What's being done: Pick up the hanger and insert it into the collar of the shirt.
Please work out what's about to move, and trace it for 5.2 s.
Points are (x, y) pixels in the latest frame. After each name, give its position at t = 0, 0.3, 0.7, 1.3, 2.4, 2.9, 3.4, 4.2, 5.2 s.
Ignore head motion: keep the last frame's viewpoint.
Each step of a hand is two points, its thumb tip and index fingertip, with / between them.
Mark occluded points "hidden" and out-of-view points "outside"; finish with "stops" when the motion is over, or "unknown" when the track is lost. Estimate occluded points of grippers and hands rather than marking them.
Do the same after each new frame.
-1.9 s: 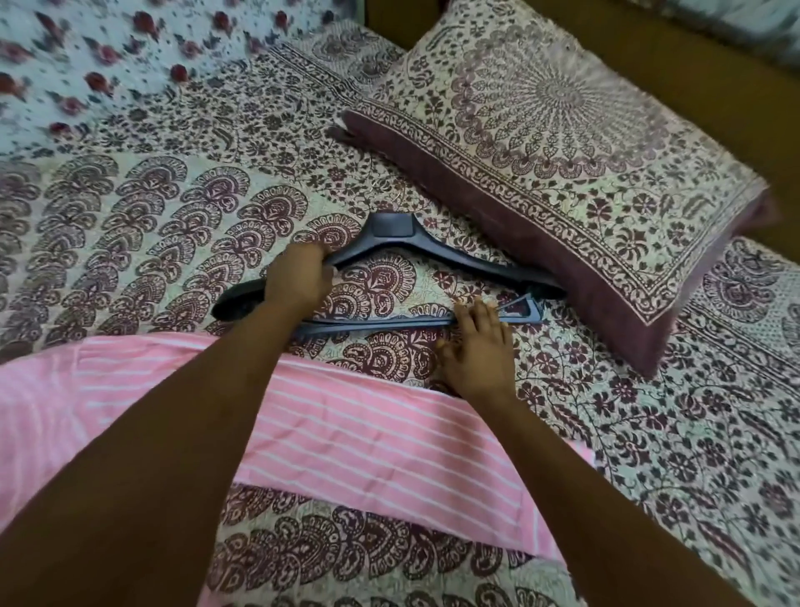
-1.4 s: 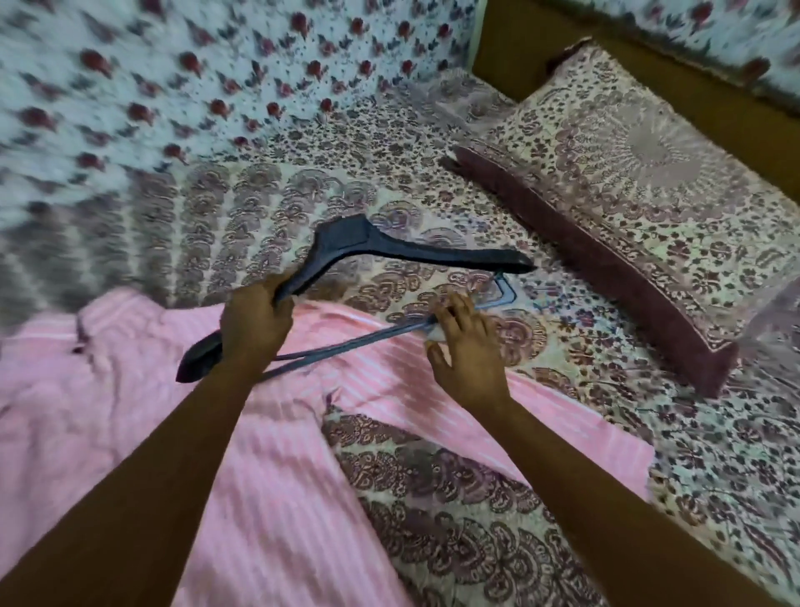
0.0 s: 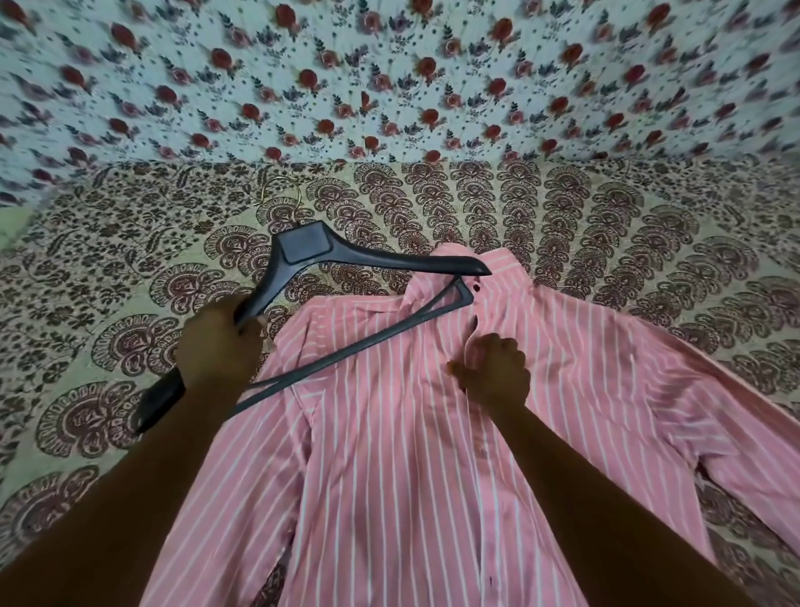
black plastic hanger: (312, 257) (305, 260) (346, 274) (468, 280) (491, 286) (507, 265) (504, 269) (469, 270) (479, 268)
pink striped shirt: (469, 476) (477, 472) (483, 483) (504, 481) (475, 499) (480, 497) (477, 490) (478, 492) (470, 499)
left hand: (258, 314)/(253, 305) (252, 317)/(248, 304) (288, 324)/(285, 312) (454, 301)/(451, 291) (465, 349)/(459, 354) (482, 352)/(451, 335) (379, 309)/(384, 306) (433, 263)/(441, 267) (480, 389)/(471, 395)
right hand: (448, 363)/(481, 350) (488, 326)/(500, 326) (539, 296)/(530, 313) (505, 295)/(491, 296) (587, 298)/(587, 286) (589, 293)/(591, 290) (584, 293)/(592, 287) (551, 289)/(561, 287) (502, 380)/(502, 378)

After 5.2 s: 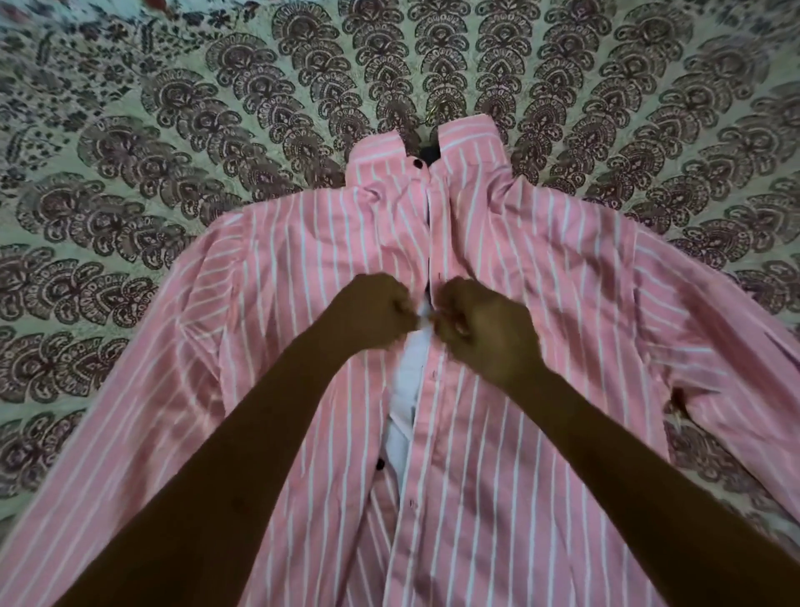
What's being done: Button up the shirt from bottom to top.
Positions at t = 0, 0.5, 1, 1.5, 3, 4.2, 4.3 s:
pink striped shirt: (431, 419) (433, 494) (432, 529) (415, 513) outside outside outside
left hand: (417, 322)/(406, 329) (382, 411)/(352, 392) (319, 426)/(321, 426) (343, 476)/(346, 467) outside outside outside
right hand: (437, 314)/(444, 308) (434, 459)/(449, 442) (450, 481)/(462, 467) (416, 487)/(430, 503) outside outside outside

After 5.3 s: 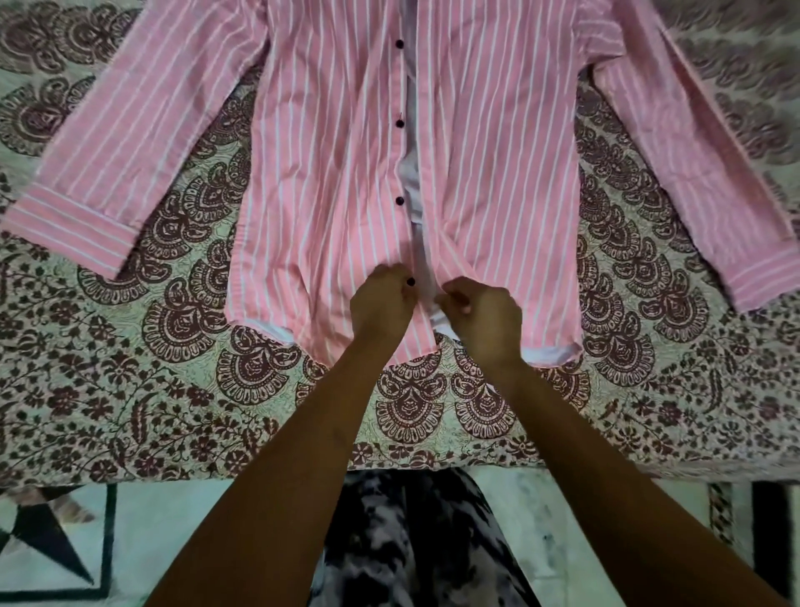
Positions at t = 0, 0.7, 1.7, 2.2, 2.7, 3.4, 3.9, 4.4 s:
pink striped shirt: (422, 125) (427, 128) (428, 133) (428, 136) (428, 137) (426, 138) (425, 135) (435, 137)
left hand: (403, 285)/(409, 277) (405, 292)/(406, 287) (404, 297)/(408, 292) (415, 291)/(416, 286) (414, 286)/(411, 286) (401, 289)/(405, 285) (386, 215)/(406, 207) (413, 215)/(416, 215)
right hand: (441, 291)/(442, 291) (418, 296)/(417, 291) (423, 298)/(415, 296) (420, 296)/(420, 292) (419, 293)/(419, 291) (429, 290)/(428, 290) (426, 213)/(438, 196) (433, 225)/(441, 233)

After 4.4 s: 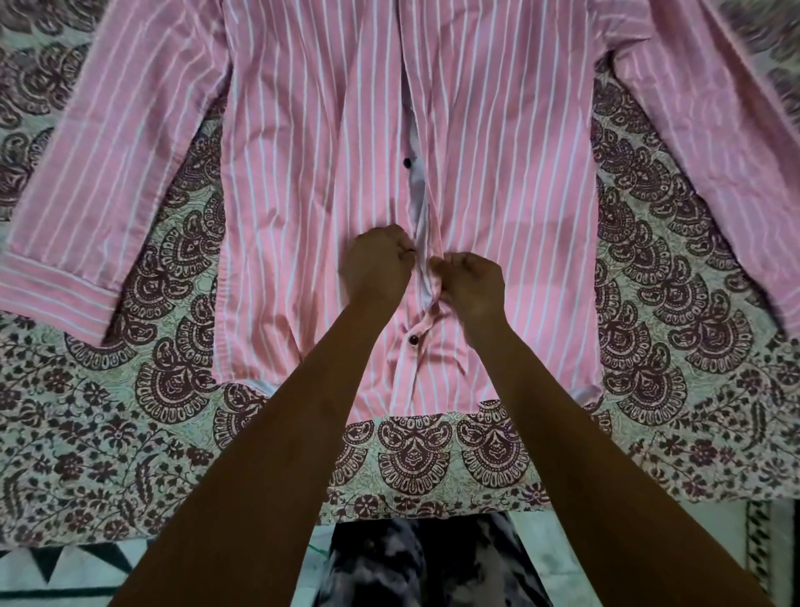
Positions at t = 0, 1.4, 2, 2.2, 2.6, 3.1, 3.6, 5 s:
right hand: (429, 262)/(437, 275) (421, 264)/(420, 260) (419, 267)/(424, 252) (413, 262)/(421, 247) (419, 265)/(421, 243) (423, 262)/(421, 256) (421, 253)/(429, 243) (425, 258)/(421, 254)

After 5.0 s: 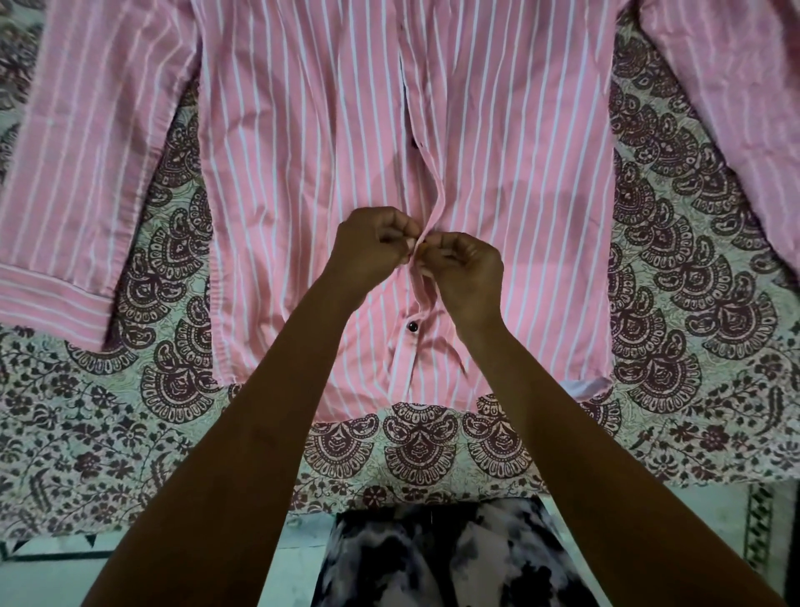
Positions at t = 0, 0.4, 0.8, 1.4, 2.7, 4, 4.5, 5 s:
pink striped shirt: (420, 150) (410, 152) (408, 149) (410, 142) (426, 135) (420, 139) (420, 138) (424, 133)
left hand: (402, 246)/(418, 238) (401, 238)/(406, 241) (393, 232)/(394, 229) (377, 176)/(389, 163) (416, 131)/(430, 129) (400, 131)/(405, 132) (386, 117)/(399, 98) (402, 7)/(414, 3)
right hand: (425, 253)/(420, 248) (417, 244)/(415, 247) (411, 248)/(406, 249) (414, 170)/(431, 145) (431, 147)/(429, 141) (422, 142)/(420, 141) (453, 96)/(439, 92) (426, 42)/(426, 30)

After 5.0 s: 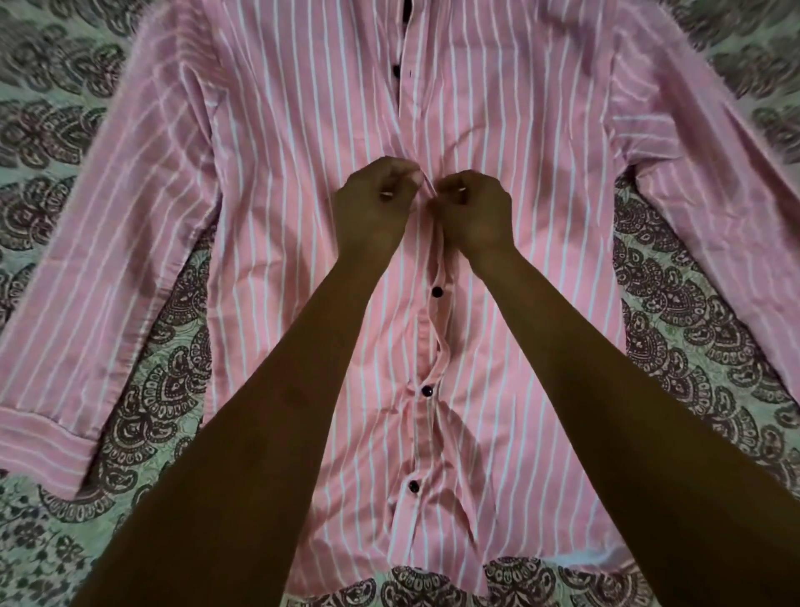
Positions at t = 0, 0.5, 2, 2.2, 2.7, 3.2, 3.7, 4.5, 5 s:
left hand: (412, 180)/(423, 176) (414, 175)/(393, 196) (418, 183)/(428, 184) (419, 191)/(428, 190) (406, 197)/(423, 187) (427, 199)/(430, 195) (411, 194)/(421, 196) (399, 83)/(416, 61) (405, 77)/(399, 74)
right hand: (434, 202)/(434, 189) (450, 202)/(438, 190) (434, 204)/(429, 183) (442, 200)/(427, 196) (429, 202)/(432, 194) (431, 202)/(434, 200) (432, 207)/(426, 202) (440, 91)/(441, 74) (456, 76)/(452, 88)

